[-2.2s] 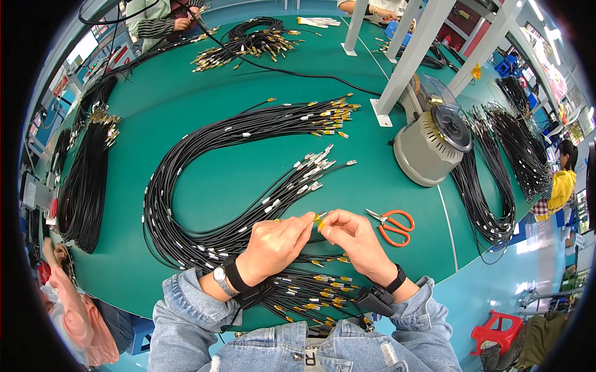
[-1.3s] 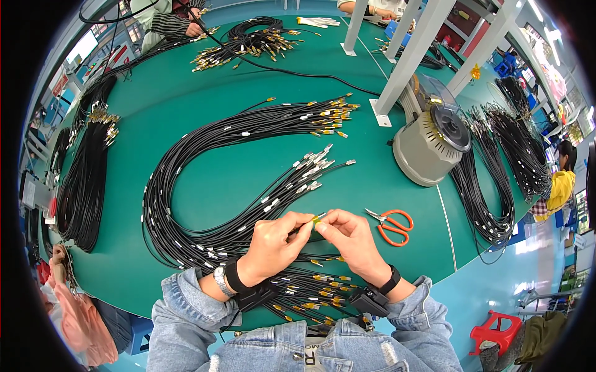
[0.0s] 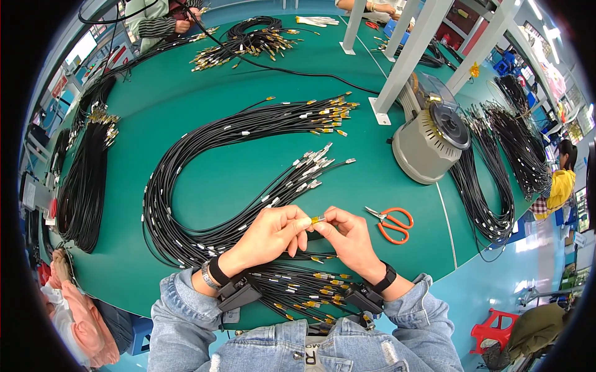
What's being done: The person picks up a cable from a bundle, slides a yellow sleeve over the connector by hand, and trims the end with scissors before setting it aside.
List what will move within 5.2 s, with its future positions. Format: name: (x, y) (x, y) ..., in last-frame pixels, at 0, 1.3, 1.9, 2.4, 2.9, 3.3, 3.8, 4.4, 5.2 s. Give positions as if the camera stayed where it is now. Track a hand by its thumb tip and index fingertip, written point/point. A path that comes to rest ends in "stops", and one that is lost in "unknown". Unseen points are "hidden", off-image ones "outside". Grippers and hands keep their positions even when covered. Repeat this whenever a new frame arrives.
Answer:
black cable with connector: (312, 221) (318, 221) (317, 222) (318, 238) stops
yellow tape sleeve: (316, 220) (320, 221) (319, 222) (331, 236) stops
yellow tape sleeve: hidden hidden hidden hidden hidden (436, 136) (353, 207) (336, 221) (329, 218)
left hand: (309, 220)/(308, 232) (314, 223)/(313, 230) (317, 228)/(315, 232) (298, 215)/(299, 209) (282, 212)/(285, 202) (282, 212)/(284, 202) (312, 221)/(309, 209) (317, 213)/(311, 211) (314, 220)/(312, 219)
right hand: (317, 226)/(315, 224) (329, 221)/(322, 218) (323, 225)/(322, 220) (423, 163)/(414, 161) (441, 135)/(435, 135) (445, 138)/(440, 139) (363, 205)/(357, 209) (339, 219)/(335, 223) (333, 218)/(330, 223)

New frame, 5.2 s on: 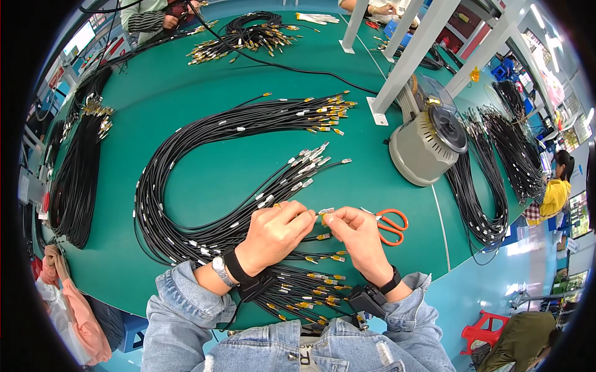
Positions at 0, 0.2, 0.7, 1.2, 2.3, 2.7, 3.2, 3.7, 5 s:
orange-handled scissors: (389, 225) (389, 225) (389, 225) (389, 225) (383, 228) (381, 226) (337, 290) (334, 290) (383, 201)
black cable with connector: (317, 214) (317, 214) (317, 215) (319, 211) (313, 216) (314, 251) (304, 274) (304, 275) (311, 221)
yellow tape sleeve: (324, 219) (324, 218) (324, 218) (323, 215) (322, 216) (322, 253) (314, 277) hidden (313, 226)
left hand: (309, 220)/(307, 219) (309, 220)/(306, 220) (308, 222)/(305, 222) (305, 219)/(315, 210) (306, 220)/(308, 214) (307, 250)/(305, 246) (299, 276)/(295, 270) (298, 277)/(292, 273) (293, 233)/(308, 222)
right hand: (328, 218)/(325, 223) (328, 217)/(324, 223) (326, 216)/(326, 224) (330, 216)/(322, 215) (385, 218)/(385, 210) (387, 232)/(386, 212) (340, 294)/(330, 268) (336, 294)/(326, 273) (385, 208)/(389, 189)

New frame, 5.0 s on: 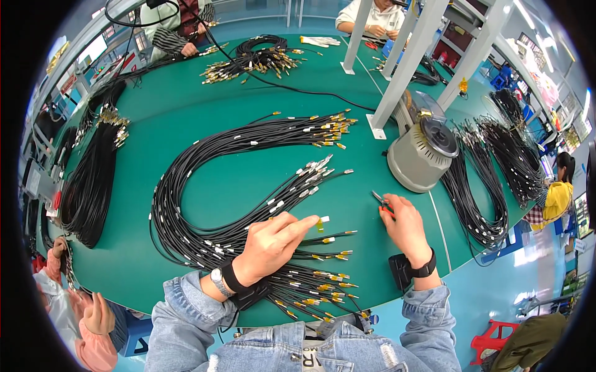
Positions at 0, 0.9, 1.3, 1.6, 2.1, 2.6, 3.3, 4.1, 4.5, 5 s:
orange-handled scissors: (385, 206) (193, 200) (166, 207) (166, 207) hidden hidden hidden hidden hidden hidden
black cable with connector: (319, 219) (303, 287) (282, 236) (306, 204) (316, 207) (314, 212) (315, 215) (315, 214) (313, 220) (307, 225)
yellow tape sleeve: (320, 224) (309, 288) (292, 235) (313, 205) (321, 206) (321, 211) (321, 212) (321, 212) (319, 217) (312, 224)
left hand: (303, 232)/(316, 219) (300, 279)/(294, 275) (288, 242)/(281, 230) (306, 211)/(306, 199) (309, 214)/(313, 203) (312, 217)/(307, 214) (311, 216)/(309, 224) (310, 214)/(312, 228) (308, 216)/(310, 235) (305, 221)/(302, 244)
right hand: (387, 213)/(390, 195) (202, 202)/(195, 187) (250, 173)/(251, 170) (329, 211)/(325, 207) (323, 217)/(323, 209) (323, 220)/(324, 217) (324, 221)/(323, 218) (324, 219)/(322, 219) (321, 221)/(321, 220) (314, 223)/(312, 222)

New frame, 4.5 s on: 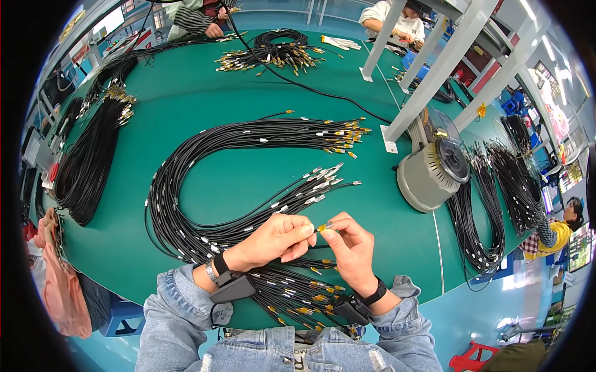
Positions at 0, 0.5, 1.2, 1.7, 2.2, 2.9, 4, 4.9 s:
U-shaped bundle of black cables: (165, 186) (165, 186) (165, 186) (165, 186) (168, 199) (163, 179) (158, 193) (153, 225)
black cable with connector: (316, 231) (309, 236) (334, 245) (325, 262) hidden hidden hidden hidden
yellow tape sleeve: (322, 228) (314, 235) (349, 244) hidden hidden hidden hidden hidden
left hand: (311, 226)/(310, 246) (308, 231)/(301, 254) (322, 257)/(323, 250) (279, 270)/(278, 256) (178, 184)/(153, 166) (180, 162)/(167, 141) (262, 215)/(255, 188) (247, 221)/(232, 211)
right hand: (324, 233)/(324, 231) (317, 234)/(314, 232) (370, 197)/(359, 198) (346, 213)/(342, 216) (312, 230)/(308, 201) (295, 219)/(288, 189) (303, 281)/(282, 265) (299, 285)/(281, 277)

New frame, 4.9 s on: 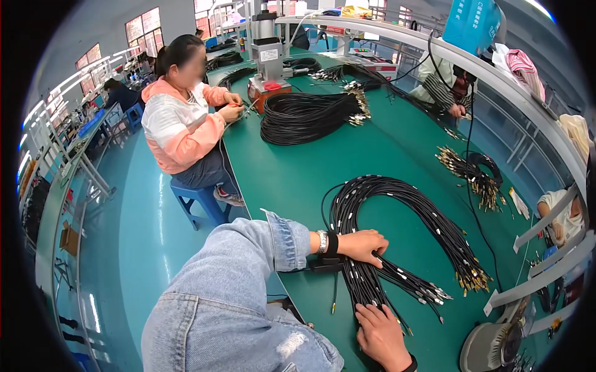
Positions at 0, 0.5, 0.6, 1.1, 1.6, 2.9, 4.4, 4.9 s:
U-shaped bundle of black cables: (345, 209) (357, 198) (357, 199) (372, 199) (388, 199) stops
black cable with connector: hidden hidden hidden (427, 308) (412, 320) (412, 320) (412, 326) (413, 325)
left hand: (379, 268)/(377, 253) (386, 265)/(388, 258) (385, 264)/(386, 258) (382, 269)/(381, 264) (407, 319)/(417, 311) (411, 319)/(413, 318) (408, 317)/(420, 317) (408, 318)/(420, 318)
right hand: (361, 330)/(360, 315) (366, 332)/(372, 320) (374, 333)/(381, 321) (430, 327)/(433, 320) (426, 326)/(425, 322) (502, 340)/(498, 337) (419, 329)/(415, 330) (420, 329)/(414, 331)

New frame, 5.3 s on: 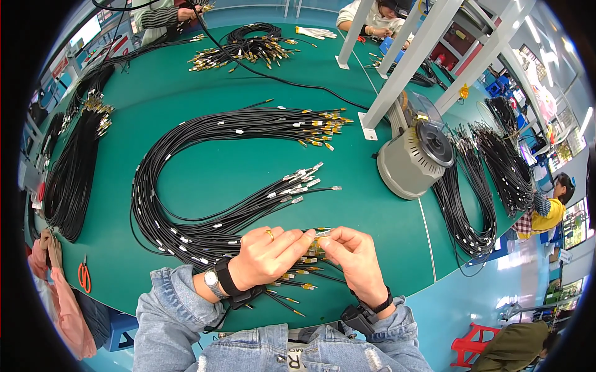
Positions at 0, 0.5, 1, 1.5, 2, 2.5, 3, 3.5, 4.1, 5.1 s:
right hand: (323, 241)/(320, 245) (324, 242)/(323, 244) (326, 244)/(320, 240) (319, 246)/(316, 245) (321, 248)/(320, 249) (322, 249)/(321, 252) (323, 245)/(322, 232) (320, 252)/(320, 250) stops

